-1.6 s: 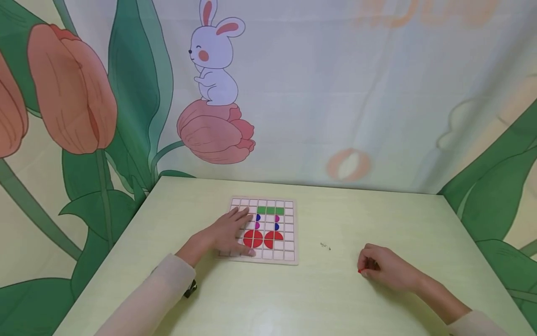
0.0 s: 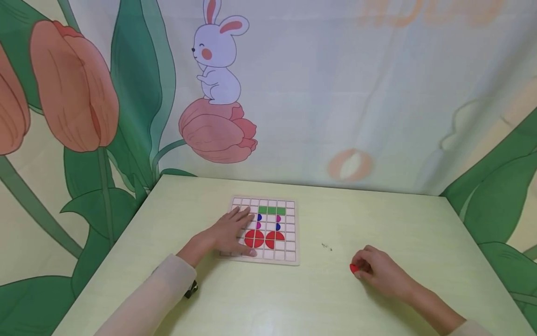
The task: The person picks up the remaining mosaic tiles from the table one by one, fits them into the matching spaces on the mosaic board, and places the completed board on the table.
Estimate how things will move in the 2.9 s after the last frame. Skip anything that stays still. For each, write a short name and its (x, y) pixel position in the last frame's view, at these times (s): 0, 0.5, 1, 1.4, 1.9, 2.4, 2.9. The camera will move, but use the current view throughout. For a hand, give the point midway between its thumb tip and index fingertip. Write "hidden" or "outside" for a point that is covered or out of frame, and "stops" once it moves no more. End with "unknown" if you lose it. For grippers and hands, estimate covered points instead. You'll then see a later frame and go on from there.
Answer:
red quarter-circle mosaic tile: (354, 268) (352, 263) (321, 233) (295, 230) (280, 240) stops
right hand: (346, 263) (344, 258) (315, 232) (293, 227) (279, 234) stops

